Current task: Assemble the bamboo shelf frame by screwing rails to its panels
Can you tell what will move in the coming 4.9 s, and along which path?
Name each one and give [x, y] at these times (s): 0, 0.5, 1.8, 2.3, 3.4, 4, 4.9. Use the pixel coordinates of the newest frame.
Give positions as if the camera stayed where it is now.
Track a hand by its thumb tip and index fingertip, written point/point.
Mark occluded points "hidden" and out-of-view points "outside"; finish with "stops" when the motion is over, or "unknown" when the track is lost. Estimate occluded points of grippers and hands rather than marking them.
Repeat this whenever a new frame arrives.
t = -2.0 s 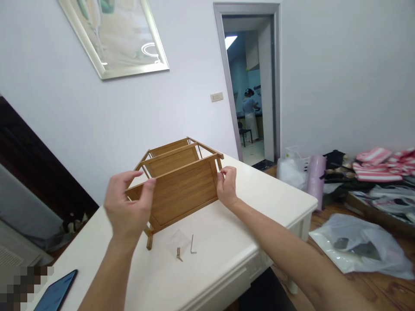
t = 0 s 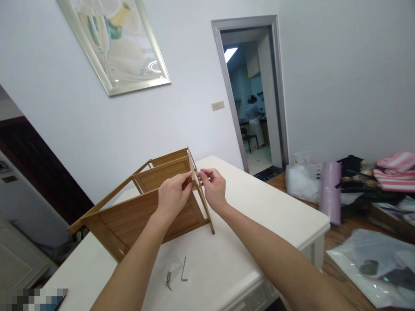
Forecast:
right hand: [201, 171]/[201, 172] [201, 173]/[200, 174] [199, 176]/[198, 176] [198, 176]/[199, 176] [198, 176]/[197, 175] [198, 176]/[196, 172] [196, 173]/[197, 181]

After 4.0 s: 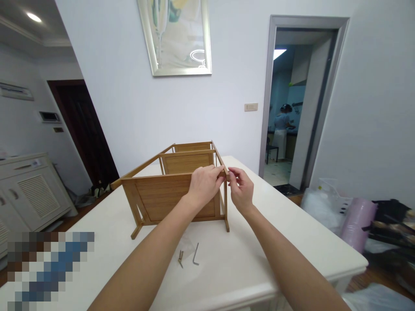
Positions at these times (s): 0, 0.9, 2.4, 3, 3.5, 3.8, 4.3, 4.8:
right hand: [231, 173]/[228, 168] [230, 169]/[227, 177] stops

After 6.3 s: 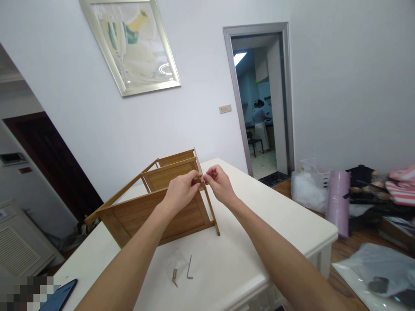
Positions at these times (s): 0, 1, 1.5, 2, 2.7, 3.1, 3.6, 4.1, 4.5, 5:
right hand: [204, 174]/[208, 174] [204, 175]/[205, 181] [206, 177]/[205, 178] [204, 174]/[206, 182] [204, 176]/[205, 180] [204, 172]/[208, 185] [206, 178]/[204, 179] [205, 175]/[205, 182] [207, 170]/[208, 186] [204, 177]/[204, 180]

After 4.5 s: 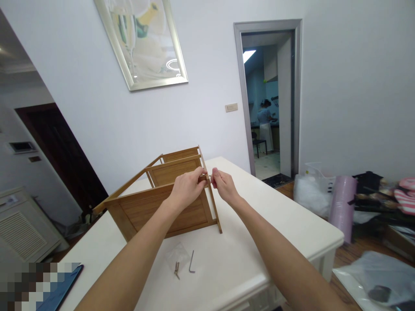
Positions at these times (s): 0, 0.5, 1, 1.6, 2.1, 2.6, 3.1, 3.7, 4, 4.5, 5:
left hand: [203, 179]/[206, 175] [204, 179]/[206, 175] [203, 180]/[205, 175] [203, 180]/[206, 174] [201, 179]/[202, 176] [201, 180]/[203, 175] [191, 180]/[192, 179] [192, 177]/[195, 179] [194, 178]/[196, 178] [167, 212]/[167, 203] [133, 223]/[124, 227]
right hand: [214, 168]/[213, 184] [210, 174]/[210, 177] [209, 169]/[212, 181] [212, 174]/[210, 177] [210, 173]/[209, 179] [210, 171]/[212, 181] [211, 174]/[210, 179] [211, 171]/[212, 179] [214, 172]/[214, 176] [214, 173]/[212, 176] [218, 185]/[216, 188]

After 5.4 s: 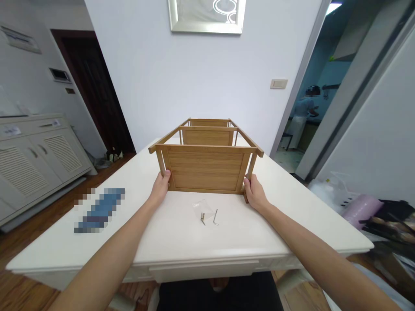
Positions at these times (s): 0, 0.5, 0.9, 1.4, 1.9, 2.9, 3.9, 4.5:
bamboo shelf frame: [206, 154] [208, 152] [208, 152] [209, 152] [206, 153] [201, 154] [205, 152] [200, 146]
brass screw: [204, 216] [204, 216] [204, 216] [204, 216] [203, 212] [245, 184] [230, 188] hidden
left hand: [169, 167]/[170, 168] [174, 170]/[175, 176] stops
right hand: [246, 178]/[245, 178] [247, 173]/[247, 178] [243, 180]/[246, 182] [207, 212]/[200, 214] [204, 210]/[201, 214] [248, 183]/[245, 185] [232, 189]/[229, 192] [225, 176]/[221, 176]

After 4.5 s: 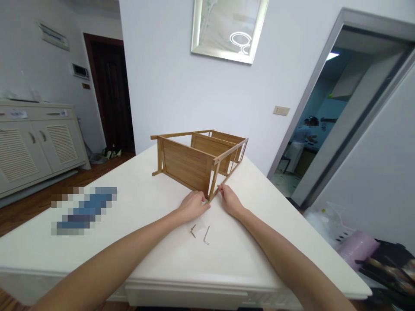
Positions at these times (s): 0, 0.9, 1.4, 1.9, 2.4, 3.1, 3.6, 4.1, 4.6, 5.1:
bamboo shelf frame: [201, 158] [212, 161] [222, 163] [228, 164] [230, 164] [232, 165] [233, 164] [232, 162] [231, 156] [231, 154]
left hand: [208, 205]/[204, 203] [197, 207]/[196, 209] [189, 203]/[189, 204] [188, 201]/[188, 201] [190, 201]/[188, 201] [187, 191]/[185, 194] [187, 190]/[192, 188] [182, 186]/[185, 182] [180, 182]/[182, 180] [179, 181]/[181, 177]
right hand: [222, 192]/[218, 191] [221, 196]/[217, 195] [218, 193]/[215, 194] [207, 188]/[202, 186] [198, 198]/[196, 198] [195, 194]/[193, 196] [191, 194]/[189, 196] [199, 192]/[194, 185] [201, 187]/[195, 180] [206, 186]/[196, 177]

